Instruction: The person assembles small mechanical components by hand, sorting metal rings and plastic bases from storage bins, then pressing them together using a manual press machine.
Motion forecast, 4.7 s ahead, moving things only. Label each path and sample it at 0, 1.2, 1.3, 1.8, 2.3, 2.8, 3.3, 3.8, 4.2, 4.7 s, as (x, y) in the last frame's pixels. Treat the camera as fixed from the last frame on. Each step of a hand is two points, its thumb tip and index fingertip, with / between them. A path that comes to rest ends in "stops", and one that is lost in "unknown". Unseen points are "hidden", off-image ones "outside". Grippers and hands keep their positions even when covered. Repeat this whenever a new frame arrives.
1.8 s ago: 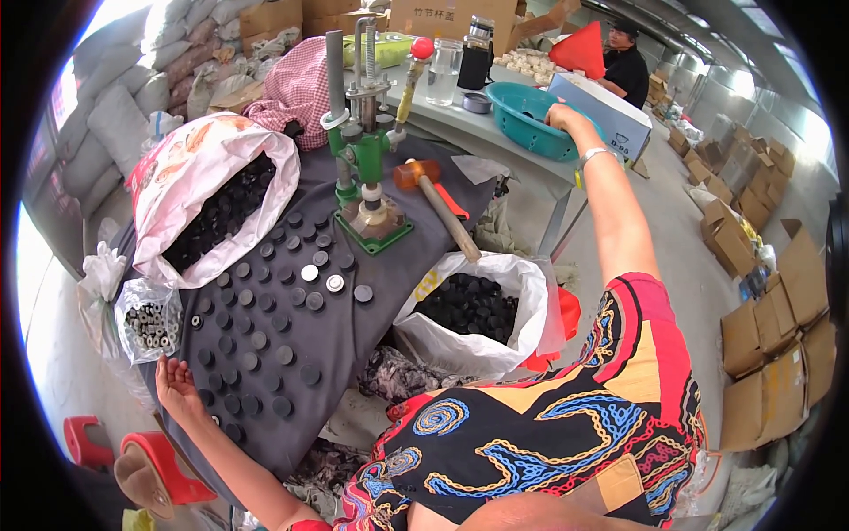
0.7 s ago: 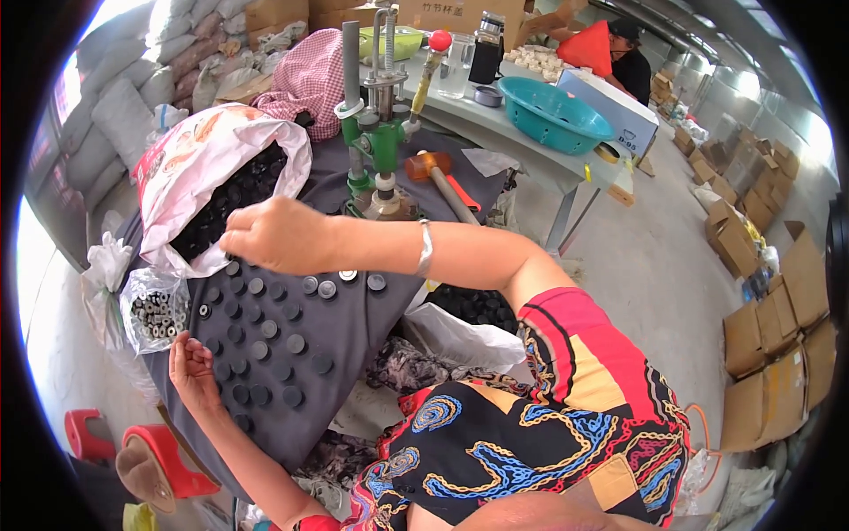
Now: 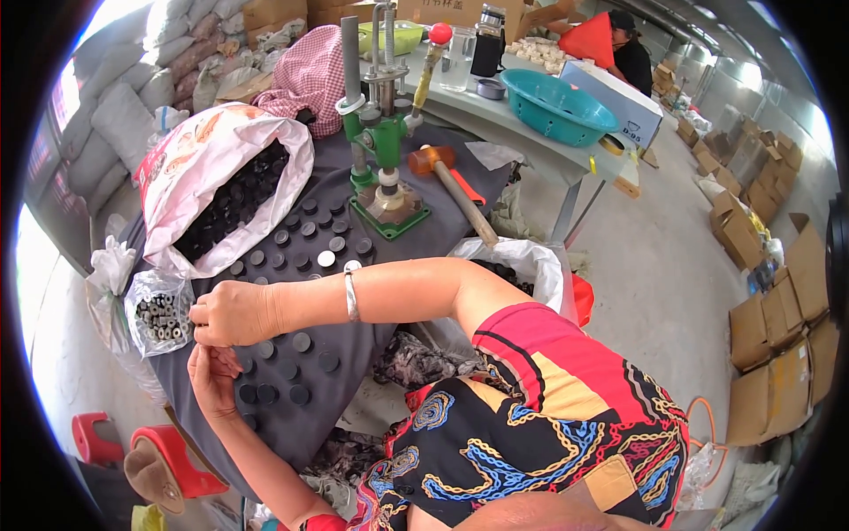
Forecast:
black plastic cap: hidden hidden hidden hidden hidden (228, 244) (209, 305) (211, 306) hidden hidden
left hand: (199, 344)/(218, 342) (203, 336)/(213, 338) (203, 337)/(213, 340) (203, 340)/(213, 344) (205, 339)/(215, 340) (170, 347)/(179, 340) (163, 362)/(170, 353) stops
right hand: (218, 340)/(215, 330) (227, 348)/(224, 337) (227, 346)/(222, 337) (227, 350)/(222, 338) (227, 350)/(222, 338) (234, 257)/(222, 244) (215, 304)/(205, 302) (217, 305)/(212, 303) (216, 307)/(212, 296) (444, 307)/(448, 302)

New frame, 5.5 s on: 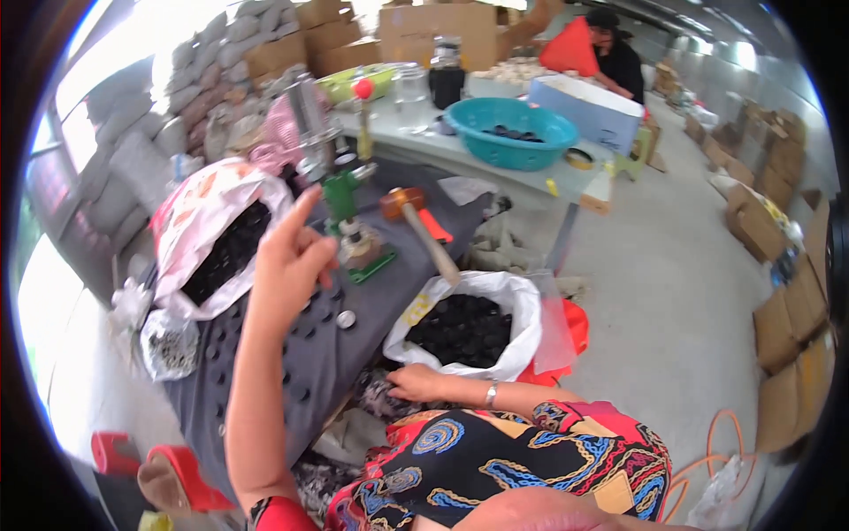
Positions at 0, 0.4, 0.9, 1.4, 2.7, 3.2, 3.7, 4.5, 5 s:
left hand: (328, 243)/(318, 193) (380, 175)/(359, 127) (370, 142)/(346, 106) (379, 103)/(380, 38) (255, 273)/(270, 126) (101, 400)/(88, 373) (106, 384)/(91, 358) unknown

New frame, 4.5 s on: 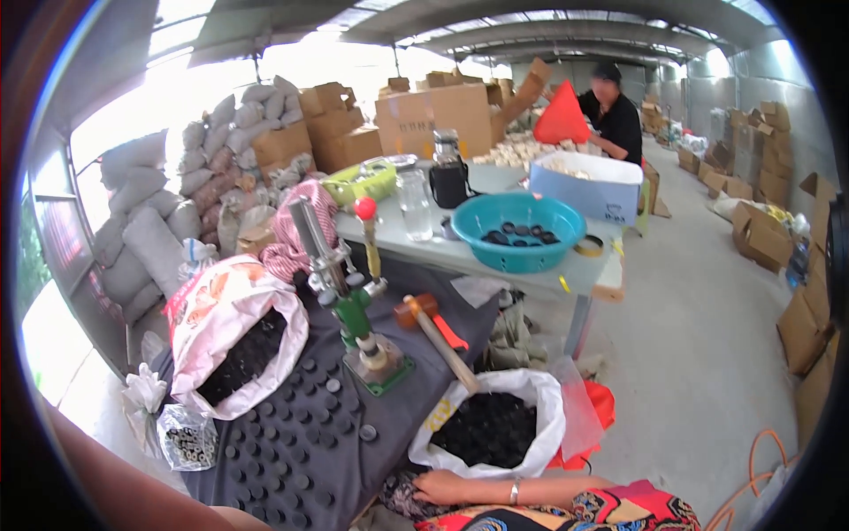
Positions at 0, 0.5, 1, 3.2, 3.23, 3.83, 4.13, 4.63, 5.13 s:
press lever with red knob: (371, 250) (371, 250) (371, 250) (371, 250) (371, 250) (371, 250) (371, 250) (374, 257) (413, 310)
orange mallet with wooden handle: (436, 339) (436, 339) (436, 339) (427, 330) (426, 330) (426, 321) stops
right hand: (413, 499)/(422, 488) (414, 497)/(420, 487) (414, 498)/(421, 489) (443, 355)/(444, 340) (443, 352)/(443, 338) (438, 326)/(438, 303) (400, 225)/(404, 207) (379, 194)/(366, 196) (448, 320)/(441, 322)

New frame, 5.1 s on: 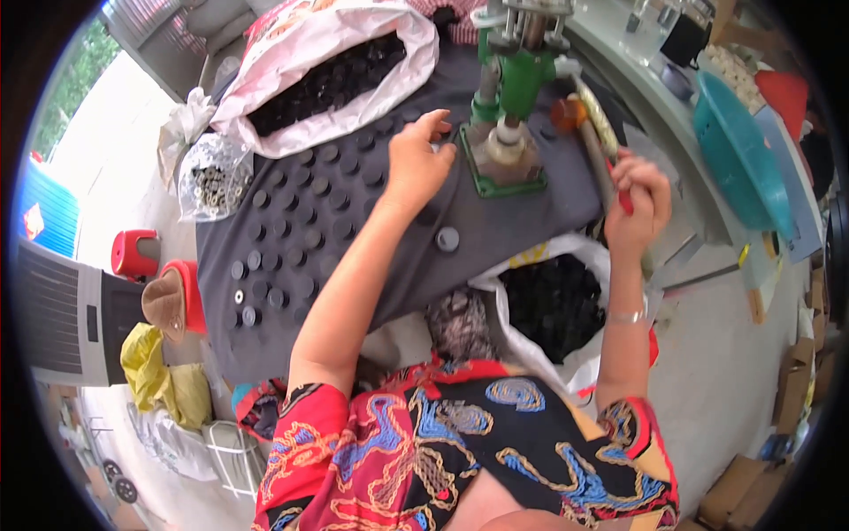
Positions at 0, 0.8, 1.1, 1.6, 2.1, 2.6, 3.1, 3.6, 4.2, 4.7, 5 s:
press lever with red knob: (604, 133) (593, 47) (594, 48) (603, 79) (601, 95) (599, 55) (599, 55) (601, 73) (601, 70) (596, 54) (592, 54)
black cap with metal insert: (447, 239) (480, 157) (500, 148) (500, 144) hidden hidden hidden hidden hidden hidden hidden
black cap with metal insert: hidden hidden hidden hidden (419, 175) (434, 159) (502, 144) (497, 143) hidden hidden hidden
black cap with shiny silver insert: (430, 157) (430, 157) (430, 157) (430, 157) (430, 157) (430, 157) (430, 157) (430, 157) (436, 155) (491, 141) (497, 143)
left hand: (452, 150)/(447, 117) (480, 173)/(471, 125) (496, 153)/(480, 101) (509, 151)/(476, 103) (413, 166)/(411, 149) (435, 172)/(433, 153) (498, 149)/(484, 102) (500, 147)/(471, 97) (435, 163)/(435, 148) (491, 150)/(479, 104) (506, 149)/(479, 101)
right hand: (638, 179)/(631, 175) outside outside (674, 73)/(656, 64) (661, 114)/(646, 103) outside outside (673, 62)/(652, 55) (656, 40)/(633, 29) outside outside

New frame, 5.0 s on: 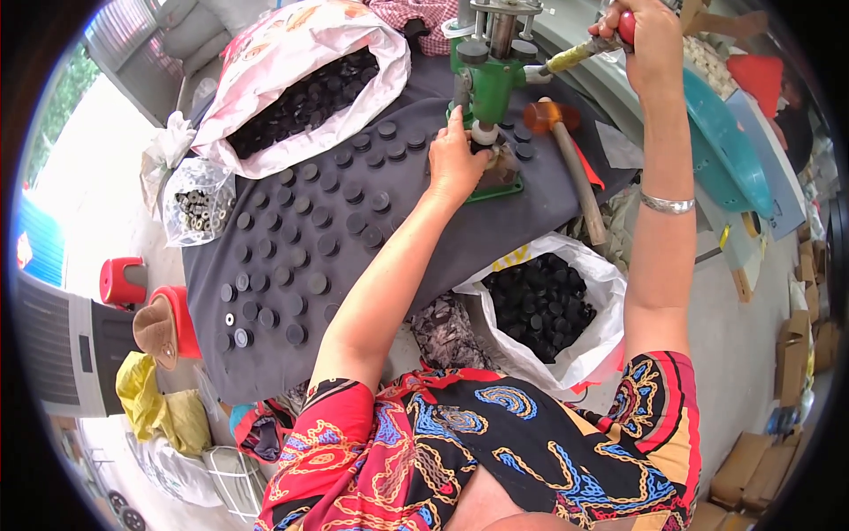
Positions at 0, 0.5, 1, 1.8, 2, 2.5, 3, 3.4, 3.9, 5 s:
press lever with red knob: (570, 57) (576, 95) (577, 94) (579, 60) (581, 59) (579, 66) (577, 125) (589, 115) (575, 121) (577, 67)
black cap with metal insert: hidden hidden hidden hidden hidden hidden (408, 219) (419, 217) (404, 222) (475, 146)
left hand: (488, 155)/(459, 108) (477, 151)/(452, 109) (389, 198)/(388, 178) (467, 158)/(463, 131) (478, 155)/(464, 113) (493, 152)/(464, 110) (392, 161)/(397, 138) (405, 227)/(415, 204) (397, 230)/(405, 211) (480, 153)/(457, 98)
right hand: outside (640, 109)/(623, 97) (626, 94)/(610, 84) (631, 3)/(612, 6) outside (642, 17)/(624, 19) (618, 160)/(608, 154) (629, 140)/(615, 141) (601, 149)/(594, 151) (651, 26)/(636, 36)

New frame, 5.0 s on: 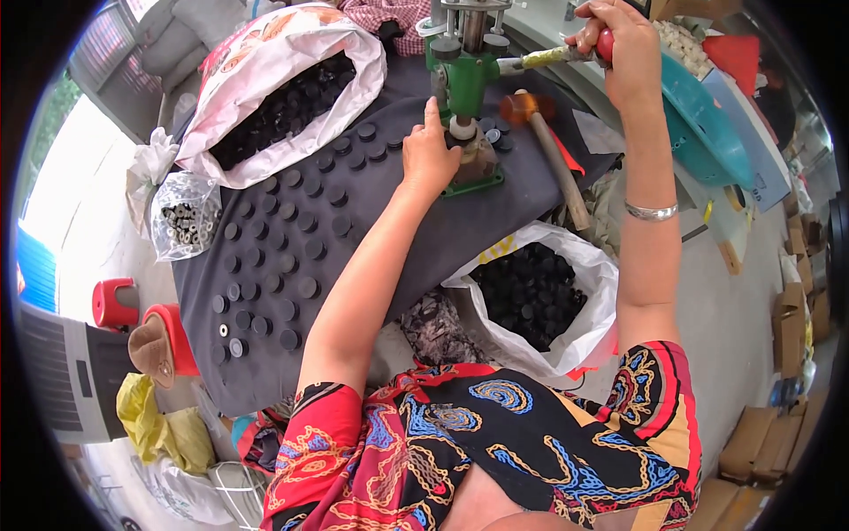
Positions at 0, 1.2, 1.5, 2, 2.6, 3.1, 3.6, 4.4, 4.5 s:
press lever with red knob: (547, 57) (554, 81) (552, 65) (557, 63) (553, 74) (568, 104) (561, 73) (549, 54) (546, 53)
black cap with metal insert: hidden (350, 180) (354, 177) (463, 142) (462, 143) hidden hidden hidden hidden
black cap with metal insert: hidden hidden hidden hidden hidden hidden (351, 216) (438, 150) (443, 148)
left hand: (459, 149)/(433, 97) (352, 193)/(345, 181) (353, 189)/(353, 177) (461, 154)/(442, 112) (471, 148)/(438, 107) (352, 169)/(357, 149) (338, 225)/(356, 205) (440, 160)/(429, 121) (449, 159)/(434, 118)
right hand: (617, 12)/(602, 23) (604, 68)/(589, 73) (598, 25)/(582, 32) (630, 27)/(620, 36) (615, 52)/(599, 57) (602, 129)/(595, 131) (583, 44)/(579, 55) outside/(583, 8) outside/(583, 8)

